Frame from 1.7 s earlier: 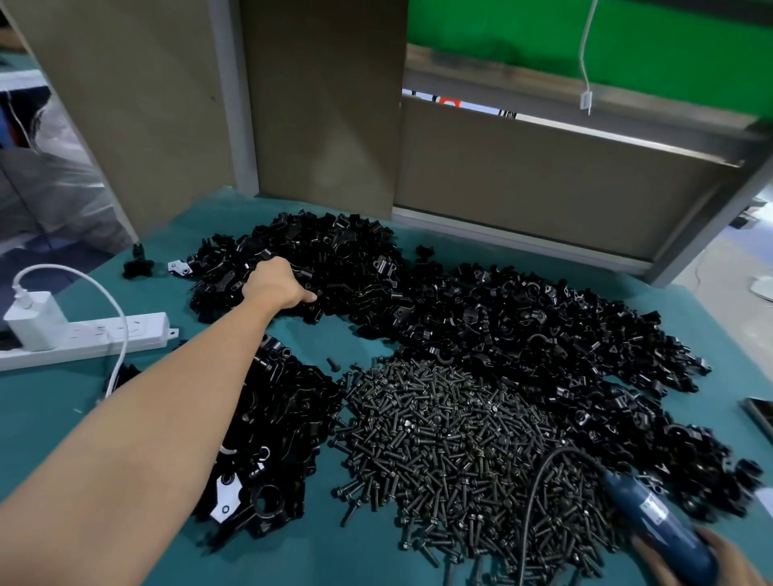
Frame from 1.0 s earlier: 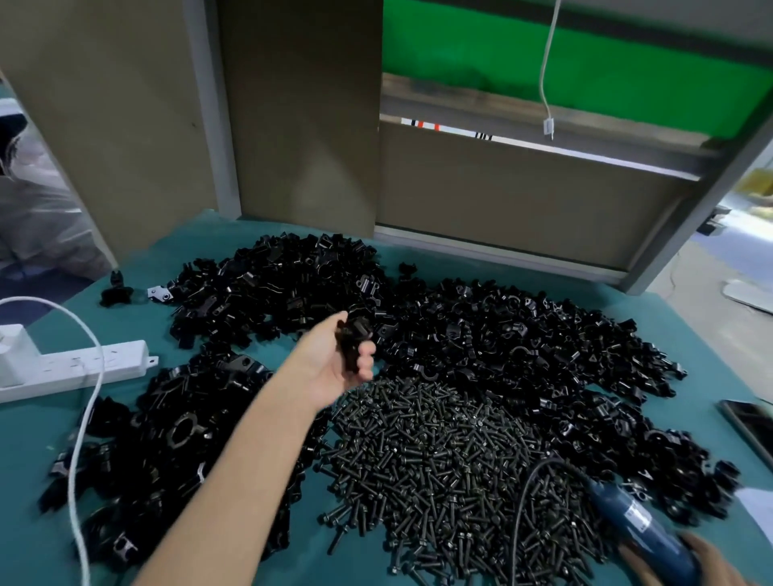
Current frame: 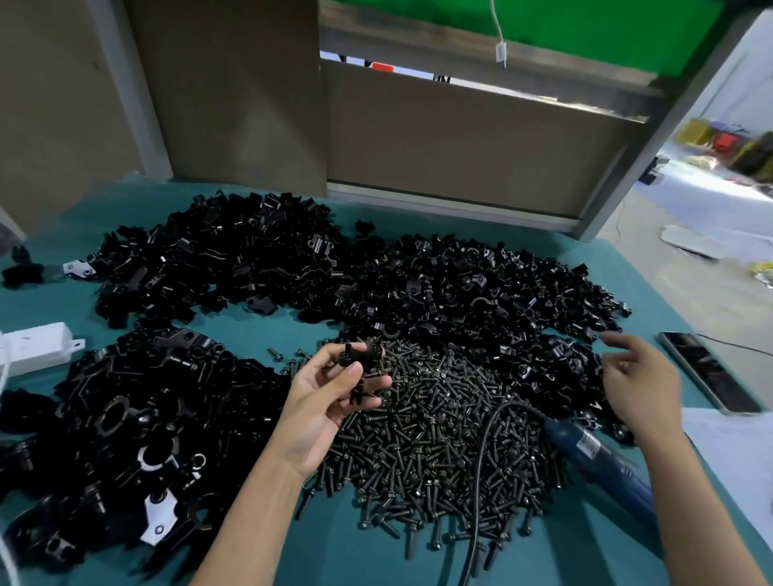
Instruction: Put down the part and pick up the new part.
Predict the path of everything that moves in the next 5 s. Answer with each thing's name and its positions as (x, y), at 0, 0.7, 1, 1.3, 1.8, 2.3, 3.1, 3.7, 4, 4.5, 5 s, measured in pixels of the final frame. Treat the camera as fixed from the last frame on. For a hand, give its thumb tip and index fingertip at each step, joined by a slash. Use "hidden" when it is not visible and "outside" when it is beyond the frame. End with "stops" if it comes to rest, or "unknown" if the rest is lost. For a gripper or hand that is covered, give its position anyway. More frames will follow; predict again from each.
black metal clamp bracket: (358, 367) (356, 364) (359, 362) (357, 360) (361, 363) (371, 365) (369, 362) (368, 356) (367, 356) (353, 352) (353, 353)
black curved clamp cap: hidden hidden hidden hidden (572, 338) (421, 328) (383, 347) (373, 344) (372, 344) (352, 340) (353, 341)
left hand: (359, 364)/(366, 346) (357, 359)/(365, 344) (357, 360)/(363, 343) (356, 361)/(362, 344) (362, 363)/(367, 345) (375, 365)/(376, 346) (374, 360)/(378, 340) (371, 353)/(364, 334) (367, 356)/(370, 336) (346, 351)/(349, 342) (345, 347)/(351, 342)
right hand: (610, 361)/(595, 340) (546, 338)/(551, 337) (589, 336)/(570, 329) (573, 347)/(557, 334) (568, 348)/(566, 335) (426, 322)/(411, 314) (389, 366)/(381, 323) (378, 365)/(378, 327) (377, 366)/(377, 328) (495, 361)/(477, 343) (481, 387)/(482, 382)

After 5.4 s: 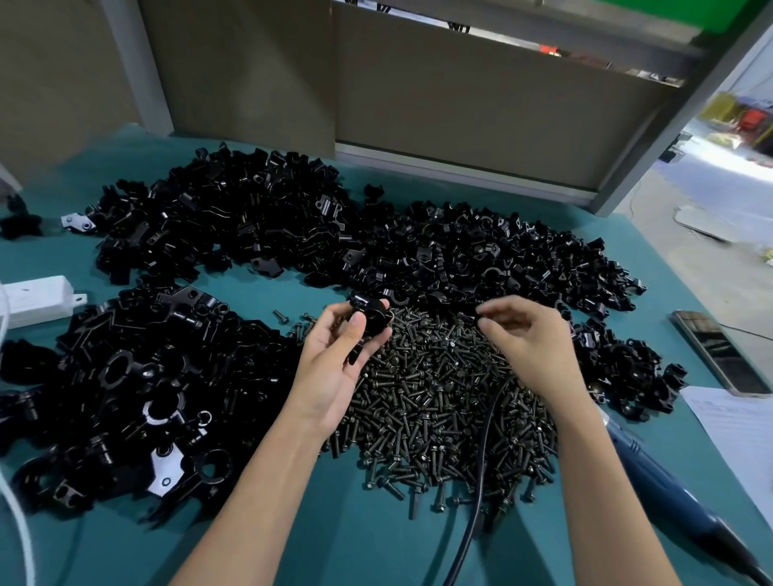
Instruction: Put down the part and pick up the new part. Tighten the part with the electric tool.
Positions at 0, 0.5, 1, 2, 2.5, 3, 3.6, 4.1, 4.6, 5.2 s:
blue electric screwdriver: (664, 489) (664, 489) (664, 489) (664, 489) (664, 489) (664, 489) (629, 457) (701, 300) (543, 175) (539, 182)
black metal clamp bracket: (368, 319) (367, 318) (367, 321) (341, 310) (369, 324) (371, 321) (365, 323) (360, 325) (363, 329) (368, 335)
black curved clamp cap: (367, 307) (366, 307) (365, 310) (341, 301) (369, 312) (371, 311) (366, 313) (362, 314) (367, 320) (372, 325)
dark steel screw: (479, 314) (390, 303) (385, 311) hidden hidden hidden hidden hidden hidden hidden
dark steel screw: hidden hidden hidden (391, 355) (375, 302) hidden hidden hidden hidden hidden
left hand: (359, 315)/(367, 310) (354, 313)/(363, 307) (358, 316)/(367, 308) (331, 305)/(339, 302) (366, 320)/(371, 309) (363, 317)/(369, 310) (355, 314)/(367, 306) (387, 330)/(374, 305) (401, 341)/(378, 299) (408, 350)/(385, 310)
right hand: (482, 322)/(475, 312) (394, 308)/(392, 296) (395, 316)/(382, 302) (386, 350)/(389, 349) (392, 300)/(384, 286) (394, 324)/(376, 276) (587, 484)/(621, 443) (648, 282)/(650, 268) (484, 163)/(501, 169) (482, 169)/(496, 179)

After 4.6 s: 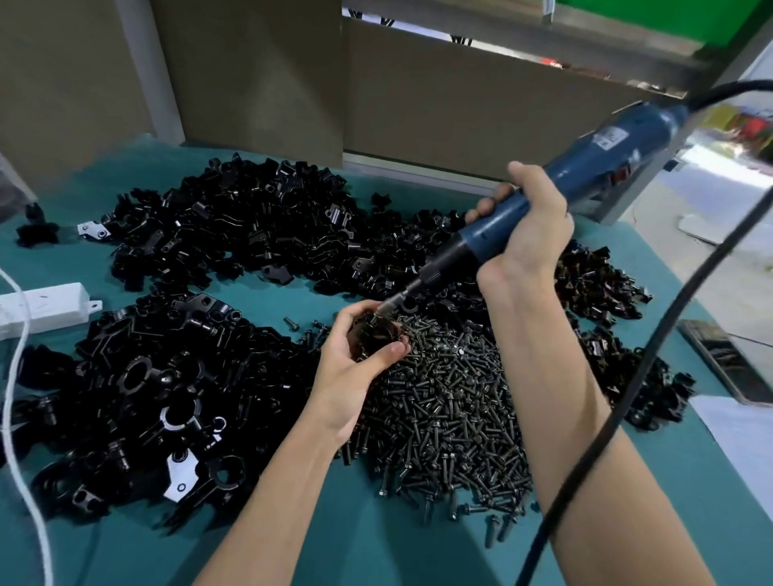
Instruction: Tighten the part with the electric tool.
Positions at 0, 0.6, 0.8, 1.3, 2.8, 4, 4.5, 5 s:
blue electric screwdriver: (556, 187) (552, 195) (551, 189) (545, 187) (538, 205) (521, 187) (576, 151) (563, 184)
black metal clamp bracket: (374, 336) (379, 342) (379, 342) (382, 350) (381, 350) (375, 347) (352, 331) (361, 335)
black curved clamp cap: (378, 326) (383, 332) (383, 332) (386, 342) (383, 342) (379, 339) (357, 324) (366, 328)
left hand: (412, 347)/(388, 306) (419, 357)/(396, 317) (420, 357)/(396, 312) (415, 366)/(405, 319) (412, 361)/(399, 324) (410, 354)/(392, 322) (376, 342)/(366, 315) (390, 345)/(375, 316)
right hand: (494, 174)/(510, 180) (491, 180)/(505, 189) (489, 177)/(503, 185) (487, 179)/(499, 181) (483, 198)/(500, 207) (461, 184)/(476, 191) (515, 149)/(520, 135) (501, 175)/(511, 167)

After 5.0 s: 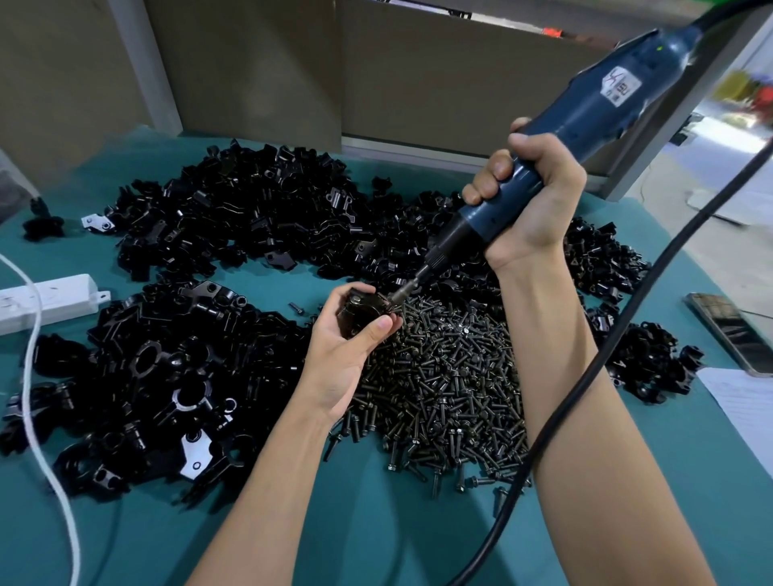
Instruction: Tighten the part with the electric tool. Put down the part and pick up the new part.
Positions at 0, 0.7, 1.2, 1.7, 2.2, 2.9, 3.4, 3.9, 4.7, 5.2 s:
blue electric screwdriver: (560, 143) (539, 137) (538, 141) (542, 150) (526, 150) (530, 146) (627, 167) hidden hidden hidden
black metal clamp bracket: (364, 314) (364, 315) (369, 318) (368, 318) (365, 316) (365, 319) (381, 327) hidden hidden hidden
black curved clamp cap: (368, 307) (369, 308) (373, 311) (373, 311) (369, 310) (370, 313) (384, 317) hidden hidden hidden
left hand: (393, 323)/(378, 295) (395, 327)/(379, 299) (400, 329)/(384, 301) (398, 331)/(382, 302) (393, 329)/(378, 300) (397, 330)/(385, 302) (409, 344)/(400, 312) unknown
right hand: (500, 145)/(510, 135) (488, 149)/(499, 146) (485, 154)/(496, 150) (490, 162)/(500, 159) (482, 161)/(492, 158) (481, 165)/(491, 159) (613, 192)/(583, 159) unknown

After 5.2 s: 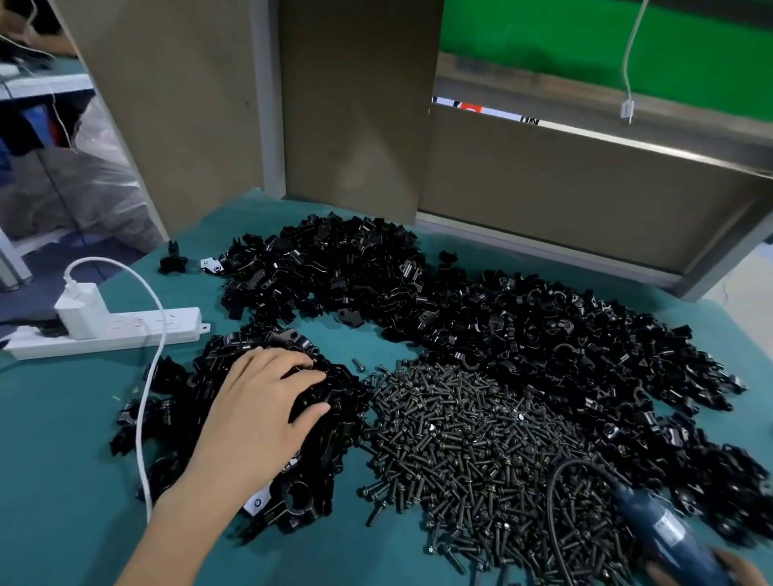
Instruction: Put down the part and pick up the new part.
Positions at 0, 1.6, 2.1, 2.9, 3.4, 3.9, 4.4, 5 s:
black curved clamp cap: hidden hidden hidden hidden (538, 337) (552, 328) hidden hidden

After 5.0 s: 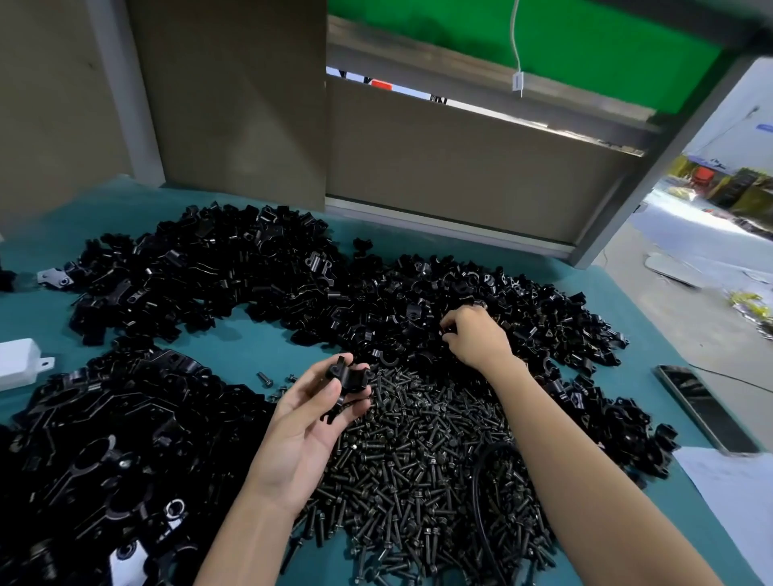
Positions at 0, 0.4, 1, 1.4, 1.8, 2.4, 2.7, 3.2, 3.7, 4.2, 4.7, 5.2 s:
black metal clamp bracket: (345, 383) (343, 381) (345, 381) (347, 382) (348, 381) (349, 382) (347, 381) (343, 382) (342, 380) (345, 381) (376, 389) (370, 384)
black curved clamp cap: hidden hidden (486, 310) (513, 320) hidden hidden hidden hidden hidden hidden hidden hidden
black curved clamp cap: hidden hidden hidden hidden hidden hidden hidden hidden hidden (568, 360) (445, 331) (375, 369)
left hand: (336, 384)/(351, 361) (334, 382)/(348, 358) (334, 383)/(349, 359) (335, 385)/(351, 359) (336, 384)/(351, 360) (337, 385)/(352, 361) (337, 385)/(350, 360) (333, 383)/(349, 360) (331, 382)/(349, 361) (335, 384)/(352, 362) (369, 390)/(376, 365) (369, 383)/(371, 358)
right hand: (449, 332)/(445, 321) (465, 312)/(458, 319) (469, 312)/(482, 301) (511, 310)/(506, 309) (479, 303)/(479, 310) (480, 307)/(483, 317) (550, 328)/(554, 352) (579, 401)/(593, 389) (585, 356)/(577, 347) (564, 368)/(571, 358) (446, 342)/(446, 313) (381, 380)/(374, 356)

